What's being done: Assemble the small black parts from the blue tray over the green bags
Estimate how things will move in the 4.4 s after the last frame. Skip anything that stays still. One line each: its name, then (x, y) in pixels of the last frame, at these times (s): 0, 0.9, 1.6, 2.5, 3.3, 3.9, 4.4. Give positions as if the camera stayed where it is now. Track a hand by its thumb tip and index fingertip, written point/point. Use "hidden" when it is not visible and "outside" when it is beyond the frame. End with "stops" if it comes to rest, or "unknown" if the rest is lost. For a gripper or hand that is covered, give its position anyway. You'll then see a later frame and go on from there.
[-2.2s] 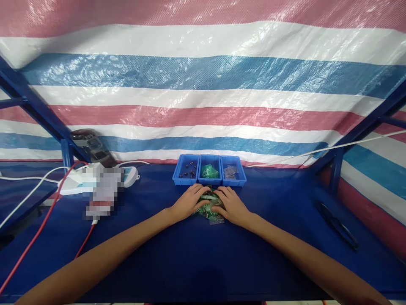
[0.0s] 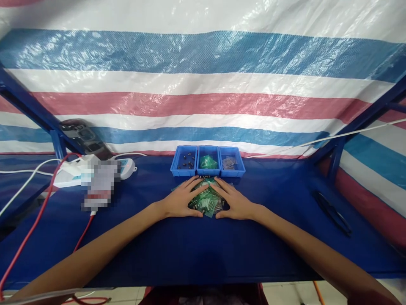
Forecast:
left hand: (202, 216)/(210, 185) (201, 214)/(203, 184) (201, 213)/(206, 183) (202, 194)/(205, 176) (207, 176)/(207, 176) (205, 175)/(205, 175) (208, 179)/(207, 174)

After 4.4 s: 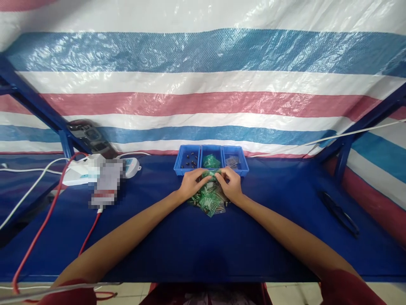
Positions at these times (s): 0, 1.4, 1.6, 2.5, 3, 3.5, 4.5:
left hand: (211, 177)/(210, 173) (211, 179)/(205, 180) (210, 177)/(204, 181) (209, 177)/(207, 177) (208, 175)/(203, 179) (207, 176)/(204, 180) (207, 176)/(207, 178)

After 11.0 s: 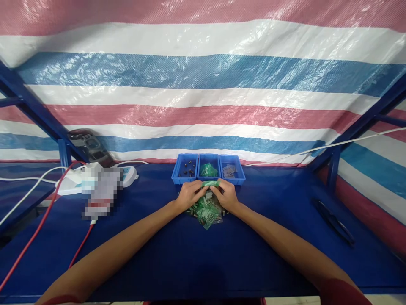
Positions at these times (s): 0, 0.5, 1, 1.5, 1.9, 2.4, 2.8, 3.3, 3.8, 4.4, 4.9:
left hand: (207, 188)/(208, 188) (206, 185)/(205, 189) (204, 184)/(205, 186) (205, 186)/(205, 183) (206, 185)/(201, 189) (205, 185)/(201, 190) (205, 186)/(205, 187) (207, 187)/(202, 193) (205, 186)/(200, 194) (203, 184)/(205, 186) (203, 182)/(203, 188)

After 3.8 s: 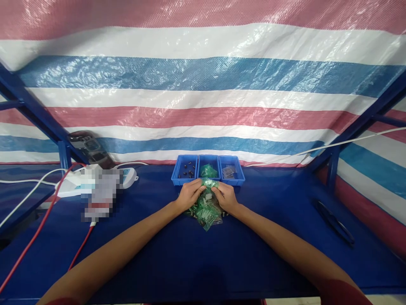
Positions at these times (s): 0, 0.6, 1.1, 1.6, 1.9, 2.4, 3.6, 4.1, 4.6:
left hand: (205, 187)/(200, 195) (202, 186)/(205, 187) (203, 184)/(202, 189) (202, 184)/(200, 191) (203, 184)/(201, 190) (204, 187)/(207, 187) stops

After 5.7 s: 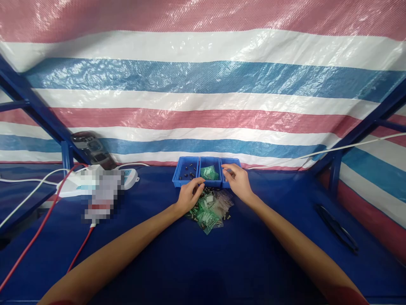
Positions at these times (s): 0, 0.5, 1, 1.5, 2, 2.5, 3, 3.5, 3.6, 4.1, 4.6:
small black part: hidden hidden hidden hidden hidden hidden (218, 198) (215, 191) (214, 191) stops
left hand: (202, 186)/(204, 182) (203, 186)/(206, 184) (203, 187)/(206, 185) (203, 187)/(206, 185) (204, 187)/(207, 185) (204, 188)/(207, 186) (204, 188)/(207, 186) (204, 188)/(207, 185) (204, 187)/(207, 185) (205, 191)/(212, 185) (208, 191)/(211, 189)
right hand: (224, 171)/(220, 168) (228, 221)/(229, 213) (225, 220)/(227, 218) (228, 219)/(227, 220) (224, 227)/(226, 223) (227, 222)/(227, 223) (217, 202)/(219, 204) (215, 190)/(215, 192) stops

